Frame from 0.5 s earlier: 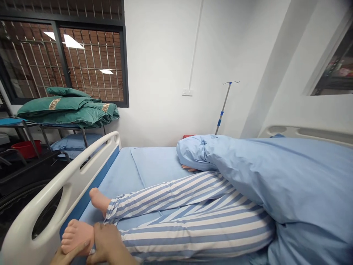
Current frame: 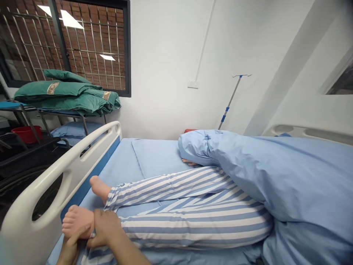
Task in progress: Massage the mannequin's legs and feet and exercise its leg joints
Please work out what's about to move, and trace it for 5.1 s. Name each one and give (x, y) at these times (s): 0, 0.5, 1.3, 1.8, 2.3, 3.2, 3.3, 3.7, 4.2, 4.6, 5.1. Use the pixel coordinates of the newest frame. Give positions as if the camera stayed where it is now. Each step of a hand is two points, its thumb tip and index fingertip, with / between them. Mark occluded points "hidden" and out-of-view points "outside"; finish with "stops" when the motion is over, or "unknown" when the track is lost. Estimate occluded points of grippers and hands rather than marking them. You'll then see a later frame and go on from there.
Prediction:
mannequin's right leg in striped pajamas: (157, 188) (157, 188) (157, 188) (157, 188) (167, 187) (166, 186) (166, 186) (163, 185) stops
mannequin's left leg in striped pajamas: (168, 230) (173, 227) (169, 222) (162, 222) (166, 223) (162, 256) stops
right hand: (89, 242)/(95, 216) (88, 241)/(95, 220) (128, 209)/(127, 203) (137, 216)/(139, 213) (138, 216)/(140, 214) (139, 216)/(140, 214) (139, 216)/(140, 214) (138, 217)/(139, 214) (125, 177)/(128, 183) (129, 175)/(131, 182) (136, 169)/(138, 175)

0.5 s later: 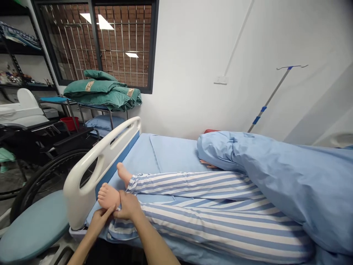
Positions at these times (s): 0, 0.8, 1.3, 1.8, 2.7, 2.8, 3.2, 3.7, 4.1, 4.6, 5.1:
mannequin's left leg in striped pajamas: (185, 225) (180, 218) (172, 216) (176, 218) (170, 252) stops
right hand: (115, 213)/(120, 198) (147, 196)/(146, 191) (155, 204)/(156, 201) (156, 204)/(157, 202) (156, 203)/(157, 203) (156, 203)/(157, 203) (155, 204)/(156, 202) (145, 168)/(148, 173) (148, 167)/(150, 173) (154, 162)/(156, 168) (155, 166)/(156, 173)

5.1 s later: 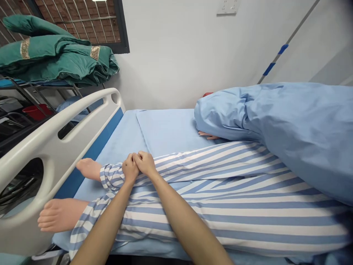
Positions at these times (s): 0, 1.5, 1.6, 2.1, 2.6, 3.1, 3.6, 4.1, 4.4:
mannequin's right leg in striped pajamas: (174, 166) (165, 171) (164, 171) (173, 169) (184, 164) (173, 166) (177, 165) (182, 164) (180, 164)
left hand: (135, 156)/(137, 161) (154, 150)/(154, 157) (155, 149)/(155, 157) (169, 144)/(170, 152) (185, 141)/(185, 150) (198, 139)/(198, 146) (216, 138)/(216, 145) (235, 131)/(235, 138) (240, 137)/(239, 143)
right hand: (135, 154)/(138, 162) (159, 145)/(162, 154) (163, 145)/(166, 154) (172, 143)/(174, 151) (193, 137)/(195, 146) (205, 135)/(206, 144) (222, 131)/(222, 141) (242, 128)/(240, 137) (251, 127)/(249, 136)

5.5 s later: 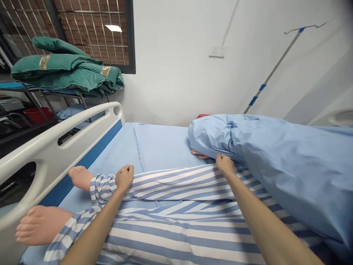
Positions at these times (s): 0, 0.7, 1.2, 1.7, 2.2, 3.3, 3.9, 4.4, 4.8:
mannequin's right leg in striped pajamas: (168, 184) (165, 185) (168, 183) (176, 180) (167, 184) (175, 182) (183, 182) stops
left hand: (132, 166)/(131, 174) (131, 163)/(134, 169) (136, 160)/(137, 167) (150, 160)/(151, 167) (166, 161)/(165, 170) (197, 157)/(196, 165) (213, 155)/(213, 162) (225, 159)/(226, 165) (187, 160)/(185, 167)
right hand: (215, 154)/(213, 159) (133, 162)/(132, 170) (140, 160)/(141, 169) (153, 159)/(154, 168) (168, 157)/(169, 165) (202, 151)/(199, 159) (218, 150)/(214, 158) (234, 148)/(228, 155) (227, 151)/(221, 156)

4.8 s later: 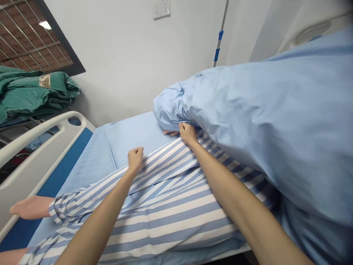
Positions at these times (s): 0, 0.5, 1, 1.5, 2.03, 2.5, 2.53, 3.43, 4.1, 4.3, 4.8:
mannequin's right leg in striped pajamas: (143, 173) (140, 176) (151, 172) (147, 173) (146, 171) (134, 178) (134, 180) (129, 180) (132, 177) (134, 176) (136, 176)
left hand: (142, 149)/(141, 156) (88, 177)/(85, 186) (83, 180)/(85, 187) (75, 174)/(87, 178) (90, 166)/(97, 171) (103, 160)/(107, 168) (103, 159)/(108, 167) (140, 145)/(142, 153) (160, 137)/(162, 144) (166, 130)/(169, 136) (170, 133)/(174, 137)
right hand: (180, 123)/(180, 130) (177, 127)/(179, 134) (87, 164)/(93, 172) (84, 171)/(86, 180) (99, 163)/(102, 172) (111, 156)/(117, 164) (113, 155)/(118, 164) (141, 140)/(144, 149) (166, 128)/(167, 137) (170, 127)/(170, 136) (173, 129)/(174, 134)

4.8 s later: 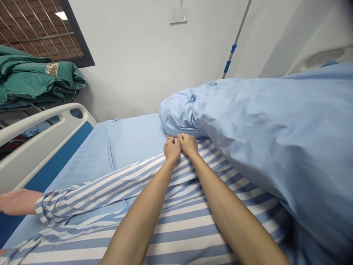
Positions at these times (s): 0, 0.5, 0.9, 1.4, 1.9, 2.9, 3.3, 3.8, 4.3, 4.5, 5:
mannequin's left leg in striped pajamas: (160, 239) (160, 239) (160, 239) (142, 230) (132, 231) (139, 229) (136, 232) (131, 234) (131, 235) stops
left hand: (176, 139)/(180, 144) (112, 189)/(107, 201) (69, 223)/(68, 234) (65, 227)/(71, 231) (64, 229)/(72, 229) (65, 229)/(70, 233) (55, 231)/(56, 240) (56, 231)/(62, 233) (53, 229)/(57, 236) (48, 223)/(52, 235) (57, 229)/(68, 233)
right hand: (179, 135)/(179, 141) (176, 138)/(177, 142) (174, 166)/(174, 170) outside outside (57, 233)/(65, 238) (59, 233)/(65, 239) (36, 245)/(42, 259) (46, 237)/(46, 254) (50, 231)/(49, 249) (36, 239)/(39, 256)

